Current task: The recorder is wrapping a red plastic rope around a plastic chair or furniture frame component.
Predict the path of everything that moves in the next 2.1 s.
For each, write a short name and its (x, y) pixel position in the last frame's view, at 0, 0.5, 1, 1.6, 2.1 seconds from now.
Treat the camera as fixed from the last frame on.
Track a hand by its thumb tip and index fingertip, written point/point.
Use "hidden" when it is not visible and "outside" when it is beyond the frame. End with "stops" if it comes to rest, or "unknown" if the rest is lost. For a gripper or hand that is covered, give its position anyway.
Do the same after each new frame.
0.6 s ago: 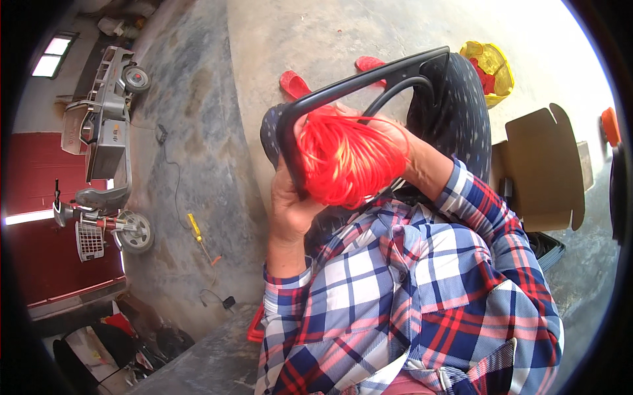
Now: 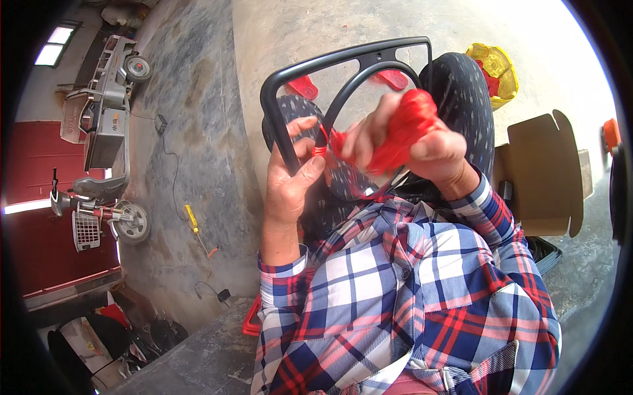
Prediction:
black plastic chair frame: (356, 99) (344, 100) (344, 97) (336, 96) (340, 66)
red plastic rope bundle: (401, 133) (357, 129) (338, 134) (380, 115) (364, 145)
left hand: (324, 154)/(318, 132) (304, 138)/(307, 139) (306, 141)/(307, 140) (306, 151)/(308, 142) (310, 152)/(308, 143)
right hand: (428, 157)/(386, 139) (338, 157)/(337, 137) (321, 156)/(320, 149) (356, 114)/(358, 113) (370, 139)/(341, 104)

